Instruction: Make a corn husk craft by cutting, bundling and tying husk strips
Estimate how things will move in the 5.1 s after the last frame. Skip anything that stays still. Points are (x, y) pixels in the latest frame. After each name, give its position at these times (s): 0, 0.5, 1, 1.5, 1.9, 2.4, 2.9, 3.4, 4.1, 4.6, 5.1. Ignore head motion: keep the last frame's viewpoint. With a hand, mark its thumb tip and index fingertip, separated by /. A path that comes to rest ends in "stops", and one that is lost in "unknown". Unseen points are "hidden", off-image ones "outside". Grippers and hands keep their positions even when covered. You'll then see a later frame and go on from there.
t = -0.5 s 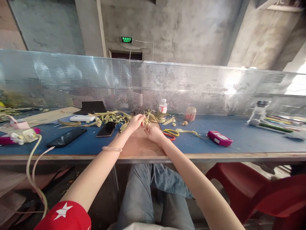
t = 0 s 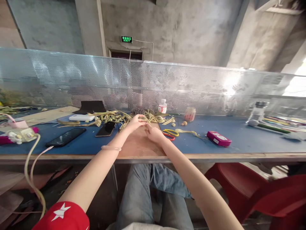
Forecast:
left hand: (148, 123)/(145, 117) (147, 123)/(146, 118) (147, 120)/(146, 123) (146, 119)/(144, 123) (146, 119)/(144, 123) (146, 119)/(144, 122) (148, 120)/(146, 124) (148, 119)/(145, 123) (148, 120)/(149, 122) (148, 123)/(147, 123) (148, 123)/(147, 124)
right hand: (147, 130)/(146, 127) (152, 124)/(150, 122) (151, 125)/(151, 126) (147, 127)/(148, 128) (147, 128)/(147, 129) (147, 127)/(148, 127) (147, 126)/(148, 125) (147, 126)/(148, 126) (152, 124)/(149, 124) (151, 124)/(150, 126) (152, 124)/(151, 126)

